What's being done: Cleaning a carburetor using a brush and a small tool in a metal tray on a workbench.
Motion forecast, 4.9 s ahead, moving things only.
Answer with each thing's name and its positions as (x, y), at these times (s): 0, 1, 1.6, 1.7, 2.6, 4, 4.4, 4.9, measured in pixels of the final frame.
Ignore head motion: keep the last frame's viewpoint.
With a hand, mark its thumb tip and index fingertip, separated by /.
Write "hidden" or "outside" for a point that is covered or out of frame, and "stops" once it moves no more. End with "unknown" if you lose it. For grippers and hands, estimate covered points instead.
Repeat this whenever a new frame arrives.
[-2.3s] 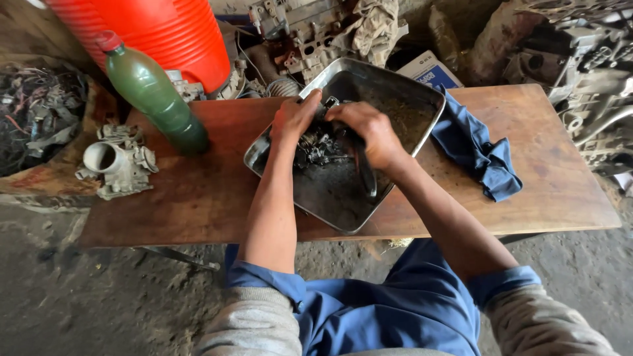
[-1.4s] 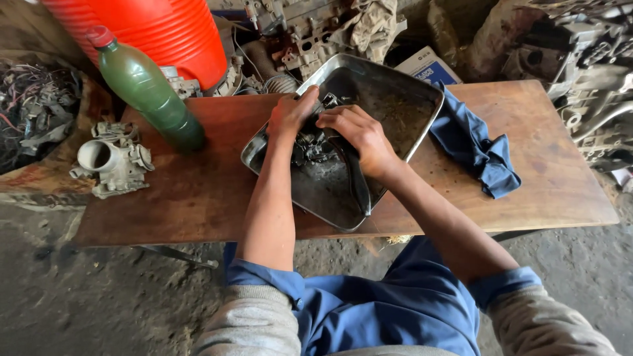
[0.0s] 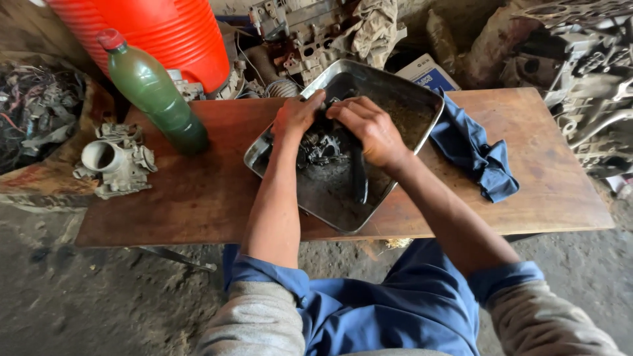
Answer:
greasy metal carburetor: (318, 138) (319, 129) (324, 123) (325, 122) (330, 115) (336, 123) (335, 121) (335, 118)
black-handled brush: (358, 166) (370, 113) (367, 112) (368, 106) (380, 99) (383, 108) (368, 114) (373, 116)
left hand: (326, 93)/(305, 102) (323, 89)/(302, 99) (291, 61)/(308, 84) (343, 104)/(318, 95) (335, 138)/(318, 92) (327, 137)/(339, 100) (328, 136)/(342, 93) (327, 135)/(342, 94)
right hand: (331, 132)/(328, 118) (362, 109)/(361, 96) (349, 127)/(351, 113) (347, 123)/(350, 111) (358, 113)/(359, 101) (342, 108)/(341, 93) (347, 110)/(344, 93) (355, 115)/(353, 97)

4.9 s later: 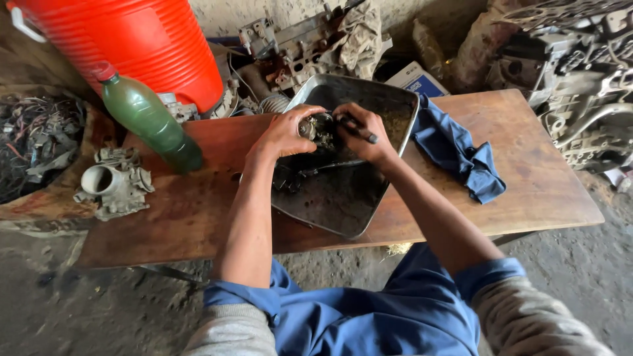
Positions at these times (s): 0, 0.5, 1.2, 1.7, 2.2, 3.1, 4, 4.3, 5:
greasy metal carburetor: (319, 133) (319, 132) (318, 133) (318, 129) (313, 132) (307, 148) (313, 148) (309, 142) (308, 147)
black-handled brush: (355, 129) (342, 132) (347, 122) (348, 134) (348, 138) (350, 144) (366, 136) (350, 149) (338, 146)
left hand: (313, 149)/(325, 110) (315, 149)/(325, 110) (318, 146)/(320, 109) (311, 149)/(322, 108) (310, 149)/(319, 110) (310, 143)/(312, 123) (329, 112)/(308, 122) (326, 105)/(302, 120) (317, 103)/(293, 121)
right hand: (338, 129)/(335, 112) (329, 127)/(324, 110) (322, 119)/(317, 105) (333, 128)/(330, 111) (323, 121)/(320, 112) (341, 151)/(337, 136) (345, 150)/(341, 134) (319, 151)/(315, 138) (313, 143)/(311, 127)

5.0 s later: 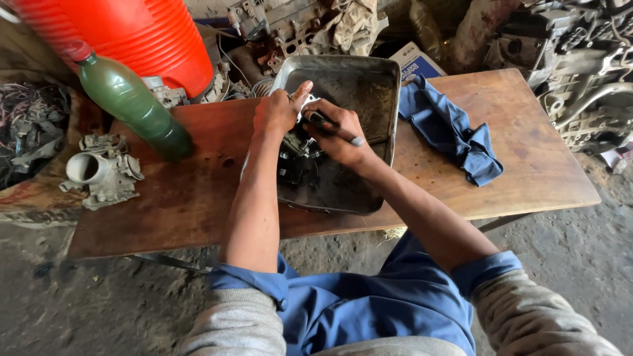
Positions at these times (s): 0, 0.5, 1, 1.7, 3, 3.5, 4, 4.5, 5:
black-handled brush: (332, 129) (325, 133) (328, 152) (328, 139) (326, 152) (324, 148) (320, 144) (320, 134) (371, 80)
left hand: (310, 83)/(286, 103) (306, 85)/(284, 106) (308, 85)/(285, 106) (312, 83)/(286, 105) (306, 87)/(283, 106) (302, 87)/(281, 110) (304, 84)/(280, 106) (305, 85)/(282, 105) (291, 91)/(280, 110)
right hand: (306, 126)/(303, 109) (309, 133)/(304, 116) (308, 145)/(307, 129) (318, 135)/(308, 121) (312, 143)/(309, 135) (298, 157)/(302, 128) (308, 132)/(300, 118) (304, 132)/(299, 117) (332, 100)/(339, 89)

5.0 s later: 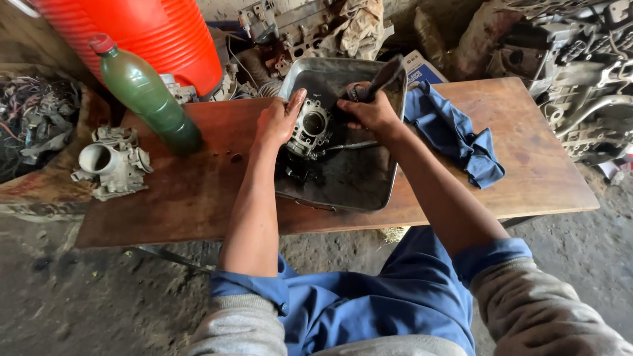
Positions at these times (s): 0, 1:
greasy metal carburetor: (310, 129) (306, 93)
black-handled brush: (378, 83) (367, 112)
left hand: (300, 91)/(288, 110) (273, 64)/(283, 87)
right hand: (339, 102)/(346, 91) (336, 121)/(334, 114)

